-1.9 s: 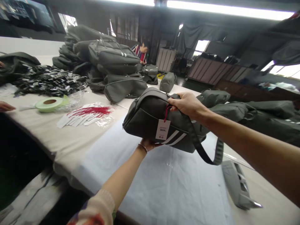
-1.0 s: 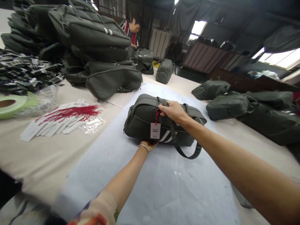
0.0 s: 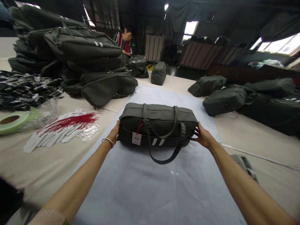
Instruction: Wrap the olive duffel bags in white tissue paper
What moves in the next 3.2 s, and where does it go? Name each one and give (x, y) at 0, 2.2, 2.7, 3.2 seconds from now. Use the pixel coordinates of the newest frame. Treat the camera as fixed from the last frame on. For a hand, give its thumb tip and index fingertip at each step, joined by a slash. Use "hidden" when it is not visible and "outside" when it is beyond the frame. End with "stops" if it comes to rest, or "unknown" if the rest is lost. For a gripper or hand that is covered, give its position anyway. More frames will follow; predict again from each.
left hand: (118, 120)/(123, 123) (108, 117)/(114, 117) (119, 114)/(125, 114) (118, 114)/(125, 115)

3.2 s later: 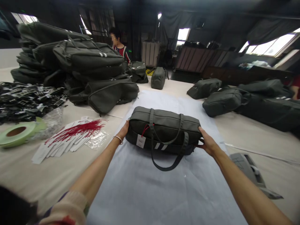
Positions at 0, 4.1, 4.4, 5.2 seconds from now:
olive duffel bag with hang tag: (164, 130) hidden (142, 125) (156, 154)
white tissue paper sheet: (162, 172) (153, 127) (166, 117) (162, 122)
right hand: (199, 128)/(196, 128) (177, 104)/(177, 104) (186, 102)/(188, 103) (222, 150)/(213, 139)

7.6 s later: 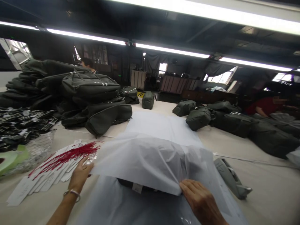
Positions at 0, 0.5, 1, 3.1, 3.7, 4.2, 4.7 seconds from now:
white tissue paper sheet: (152, 162) (160, 165) (166, 166) outside outside outside (166, 171)
left hand: (92, 162)/(87, 157) (152, 141)/(154, 130) (164, 188)/(169, 164) outside outside outside (165, 157)/(178, 148)
right hand: (188, 195)/(180, 188) (188, 143)/(184, 139) (175, 164)/(176, 152) outside outside outside (222, 201)/(226, 202)

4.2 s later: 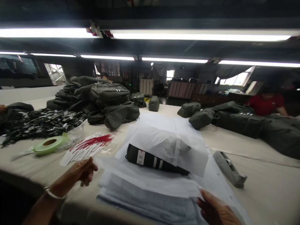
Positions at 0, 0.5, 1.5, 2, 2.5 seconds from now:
white tissue paper sheet: (157, 172) (159, 144) (169, 131) (169, 136) (163, 135)
left hand: (94, 157)/(92, 167) (160, 135)/(169, 129) (169, 132)/(174, 136) unknown
right hand: (201, 190)/(201, 190) (192, 156)/(199, 160) (179, 134)/(181, 140) (181, 132)/(181, 139) (181, 131)/(183, 134)

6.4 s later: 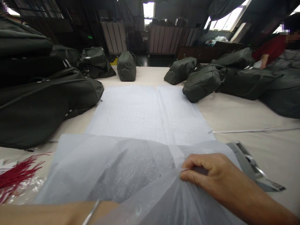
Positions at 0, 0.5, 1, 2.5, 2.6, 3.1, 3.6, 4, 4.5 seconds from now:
white tissue paper sheet: (155, 178) (151, 184) (144, 206) outside outside outside (168, 209) (175, 213) outside
right hand: (183, 172)/(186, 179) (180, 170)/(184, 170) (178, 172)/(181, 164) outside/(249, 197) (271, 218)/(244, 209) (280, 205)/(238, 154) (290, 175)/(280, 170) (268, 187)/(259, 176) (247, 156)/(229, 145)

